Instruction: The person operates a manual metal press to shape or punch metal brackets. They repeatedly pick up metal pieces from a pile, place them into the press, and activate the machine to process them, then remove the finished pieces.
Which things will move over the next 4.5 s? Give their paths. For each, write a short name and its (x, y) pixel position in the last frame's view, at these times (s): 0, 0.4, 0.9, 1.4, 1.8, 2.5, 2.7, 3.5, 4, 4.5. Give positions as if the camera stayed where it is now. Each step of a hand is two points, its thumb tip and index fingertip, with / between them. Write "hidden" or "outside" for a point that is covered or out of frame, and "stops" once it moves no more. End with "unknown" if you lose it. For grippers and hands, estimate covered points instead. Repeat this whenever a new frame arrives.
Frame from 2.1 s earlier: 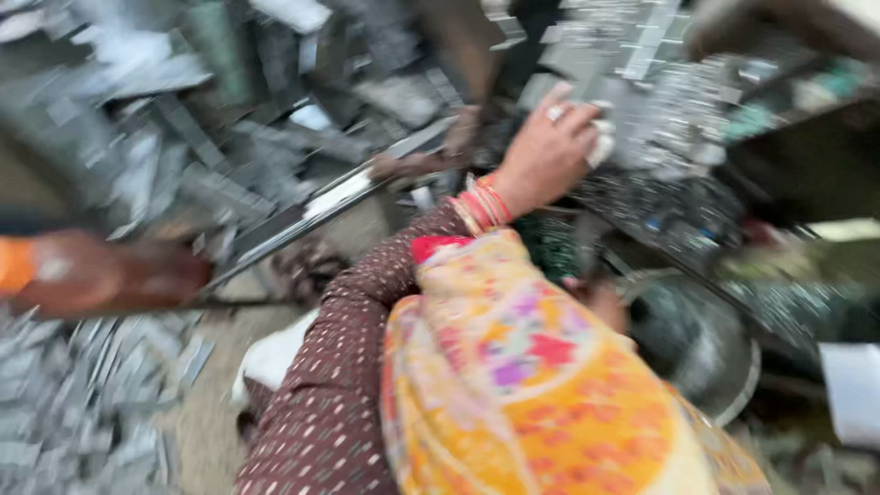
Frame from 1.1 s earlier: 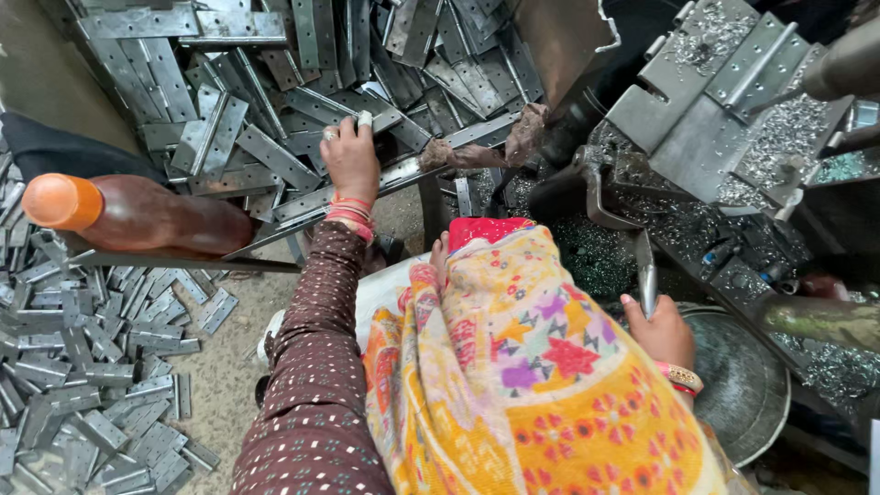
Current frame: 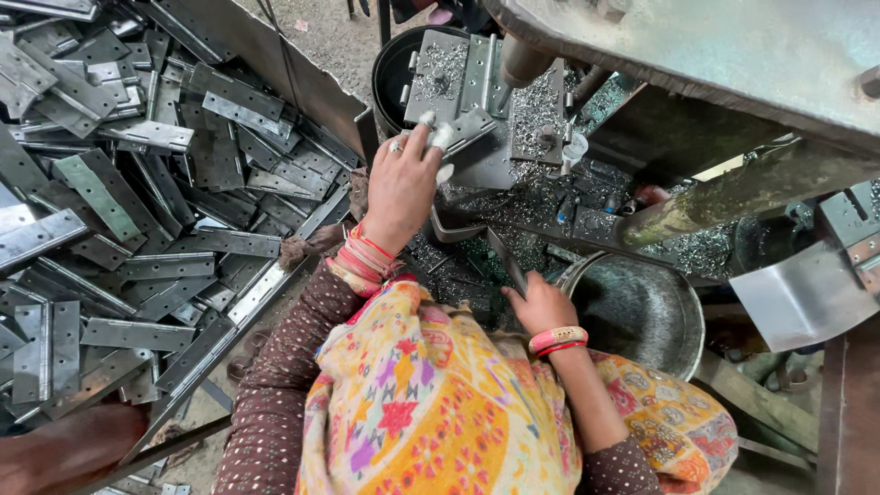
metal press lever: (506, 261) (504, 260) (509, 245) (551, 288) (551, 288) (522, 251) (512, 243) (503, 256) (496, 261) (508, 250)
steel hinge: (462, 133) (466, 130) (500, 185) (563, 232) (534, 232) (472, 158) (483, 147) (486, 132) stops
left hand: (441, 170)/(437, 150) (431, 159)/(444, 130) (449, 203)/(465, 184) (521, 255)/(515, 216) (502, 240)/(505, 211) (441, 219)/(431, 171) (480, 192)/(468, 171) (483, 182)/(473, 166) (485, 187)/(473, 172) (492, 185)/(477, 169)
right hand: (505, 288)/(528, 288) (502, 289)/(528, 289) (517, 267)/(533, 247) (555, 241)/(546, 227) (551, 252)/(540, 245) (510, 262)/(531, 231) (504, 281)/(532, 255) (503, 288)/(525, 283) (501, 288)/(522, 281) (504, 279)/(530, 264)

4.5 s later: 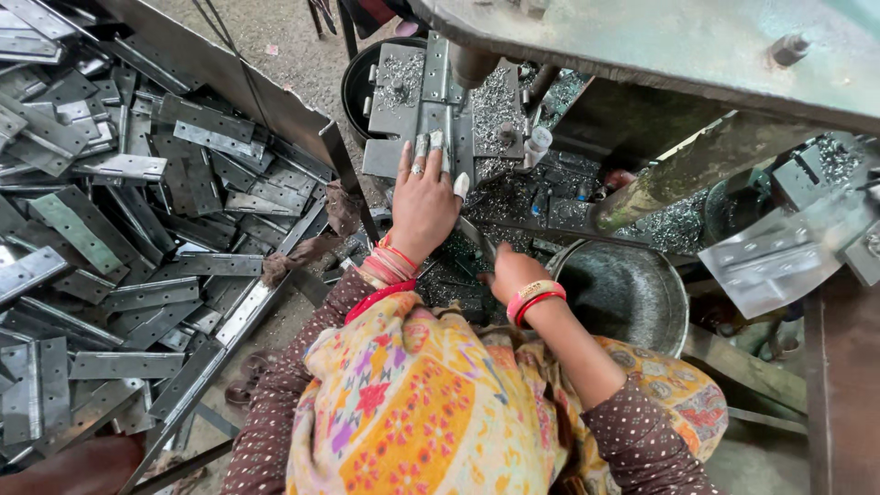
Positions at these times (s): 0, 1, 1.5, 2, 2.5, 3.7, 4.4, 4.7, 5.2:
steel hinge: (444, 138) (442, 140) (443, 142) (450, 100) (445, 116) (446, 101) (450, 87) (451, 83) (456, 164)
left hand: (459, 185)/(443, 172) (452, 188)/(441, 177) (448, 190)/(434, 179) (446, 162)/(438, 154) (443, 169)/(433, 161) (443, 160)/(434, 158) (456, 174)/(446, 170) (455, 154)/(438, 143) (456, 213)/(449, 183)
right hand: (483, 276)/(507, 259) (485, 282)/(505, 270) (479, 293)/(499, 278) (484, 283)/(502, 279) (484, 284)/(504, 274) (484, 279)/(510, 268) (501, 249)/(520, 235) (504, 246)/(522, 230) (506, 241)/(524, 226)

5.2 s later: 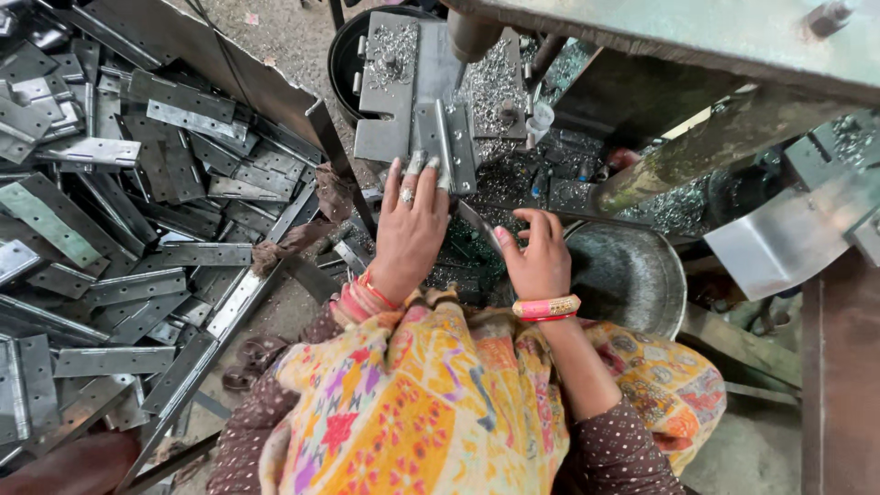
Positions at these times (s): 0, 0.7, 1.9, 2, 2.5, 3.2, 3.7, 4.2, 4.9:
metal press lever: (478, 224) (480, 231) (468, 243) (473, 233) (471, 243) (467, 246) (476, 242) (480, 232) (487, 235)
steel hinge: (444, 147) (407, 130) (424, 114) (423, 109) (431, 92) (428, 76) (425, 48) stops
steel hinge: (201, 256) (201, 256) (201, 256) (201, 256) (201, 256) (201, 256) (201, 256) (201, 256) (212, 231)
left hand: (446, 201)/(438, 169) (434, 126)/(428, 116) (425, 164)/(411, 149) (424, 159)/(410, 145) (431, 151)/(416, 139) (432, 148)/(422, 143) (426, 104)/(414, 106) (307, 206)/(306, 187) (195, 241)/(191, 230)
right hand: (500, 228)/(519, 211) (500, 228)/(522, 209) (471, 275)/(492, 259) (474, 267)/(499, 254) (477, 269)/(497, 264) (473, 273)/(493, 263) (480, 266)/(501, 262) (480, 266)/(506, 259) (486, 265)/(511, 263)

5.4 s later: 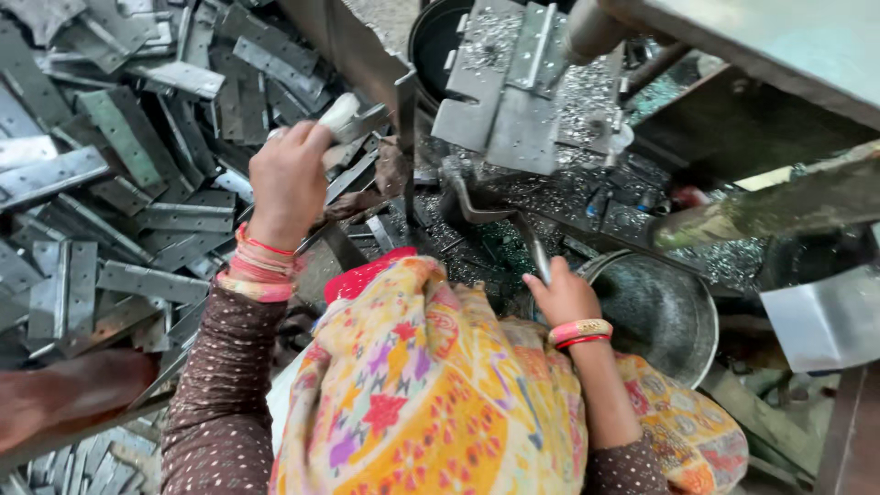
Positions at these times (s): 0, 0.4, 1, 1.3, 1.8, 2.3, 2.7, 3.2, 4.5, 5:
metal press lever: (533, 250) (530, 246) (536, 244) (535, 240) (515, 249) (521, 244) (532, 242) (518, 251) (533, 245) (534, 237)
steel hinge: (357, 127) (487, 99) (500, 146) (520, 113) (514, 118) (527, 74) (529, 74) (528, 81) (549, 158) (504, 113)
left hand: (315, 156)/(325, 143) (465, 137)/(474, 111) (492, 204)/(484, 168) (515, 164)/(501, 140) (500, 163)/(490, 145) (510, 142)/(499, 131) (515, 139)/(503, 134) (514, 137)/(498, 133) (525, 174)/(515, 154) (512, 156)/(470, 135)
right hand: (526, 276)/(554, 275) (525, 275)/(553, 273) (523, 271)/(556, 266) (525, 265)/(555, 264) (513, 278)/(537, 273) (516, 280)/(536, 278) (521, 269)/(551, 266) (514, 282)/(541, 277) (554, 246)/(588, 232) (549, 250)/(576, 237)

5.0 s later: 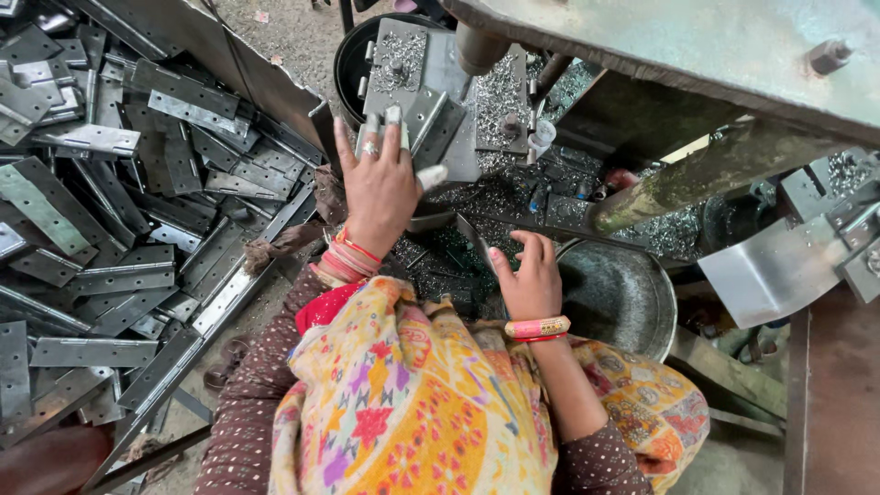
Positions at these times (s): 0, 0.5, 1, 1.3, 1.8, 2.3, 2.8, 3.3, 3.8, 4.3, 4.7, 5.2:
metal press lever: (478, 243) (470, 259) (482, 253) (472, 262) (472, 254) (480, 248) (480, 258) (475, 251) (477, 248) (483, 258) (485, 250) (474, 265)
steel hinge: (428, 129) (440, 127) (443, 119) (443, 103) (448, 85) (440, 76) (447, 59) stops
steel hinge: hidden hidden hidden hidden hidden hidden hidden (157, 219) (150, 210) (356, 123) (426, 158) (445, 130)
left hand: (440, 169)/(398, 154) (441, 171)/(423, 159) (443, 160)/(427, 153) (439, 163)/(428, 151) (445, 143)/(436, 143) (437, 148)/(426, 146) (432, 156)/(427, 150) (180, 212)/(128, 211) (152, 220)/(113, 207) (362, 169)/(362, 147) (448, 205)/(408, 173) (450, 167)/(432, 150)
right hand: (494, 254)/(518, 237) (469, 281)/(493, 279) (477, 284)/(504, 273) (469, 294)/(487, 291) (473, 283)/(496, 277) (474, 280)/(502, 271) (468, 289)/(486, 285) (472, 283)/(494, 285) (473, 276)/(496, 277) (483, 287)/(507, 285) (482, 278)/(511, 274) (475, 287)/(494, 285)

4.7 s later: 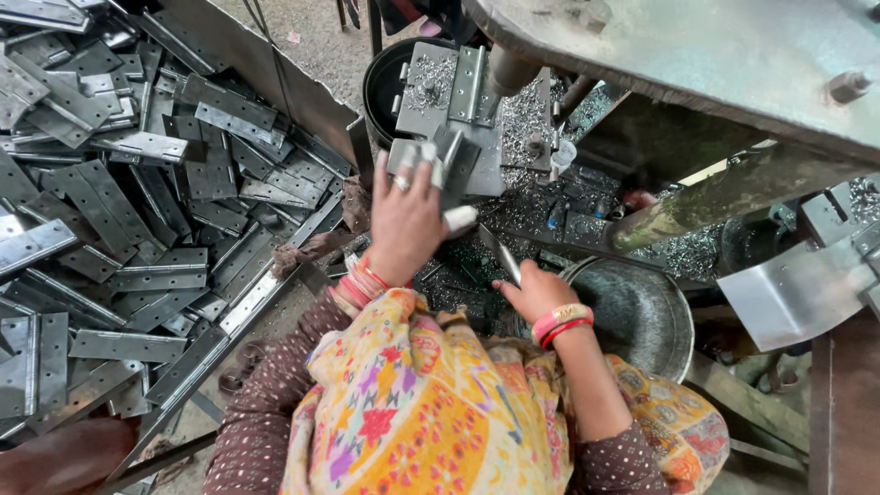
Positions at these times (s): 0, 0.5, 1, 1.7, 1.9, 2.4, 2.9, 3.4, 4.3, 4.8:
metal press lever: (502, 256) (491, 271) (500, 257) (502, 255) (490, 271) (501, 266) (496, 268) (502, 258) (500, 251) (491, 257)
steel hinge: (448, 162) (468, 138) (467, 127) (470, 108) (474, 105) (470, 98) (474, 93) (492, 213) (472, 144) (443, 94)
left hand: (467, 208)/(430, 176) (470, 173)/(454, 156) (468, 168)/(448, 154) (467, 170)/(454, 164) (471, 154)/(459, 150) (467, 146)/(453, 145) (467, 142)/(453, 141) (470, 227)/(473, 213) (473, 190)/(459, 181) (438, 153)/(434, 127)
right hand: (498, 283)/(526, 281) (490, 293)/(509, 292) (494, 289)/(520, 285) (494, 288)/(523, 284) (490, 296)/(513, 291) (493, 293)/(522, 289) (494, 296)/(520, 297) (516, 256)/(542, 242) (503, 266)/(528, 251) (491, 287)/(515, 281)

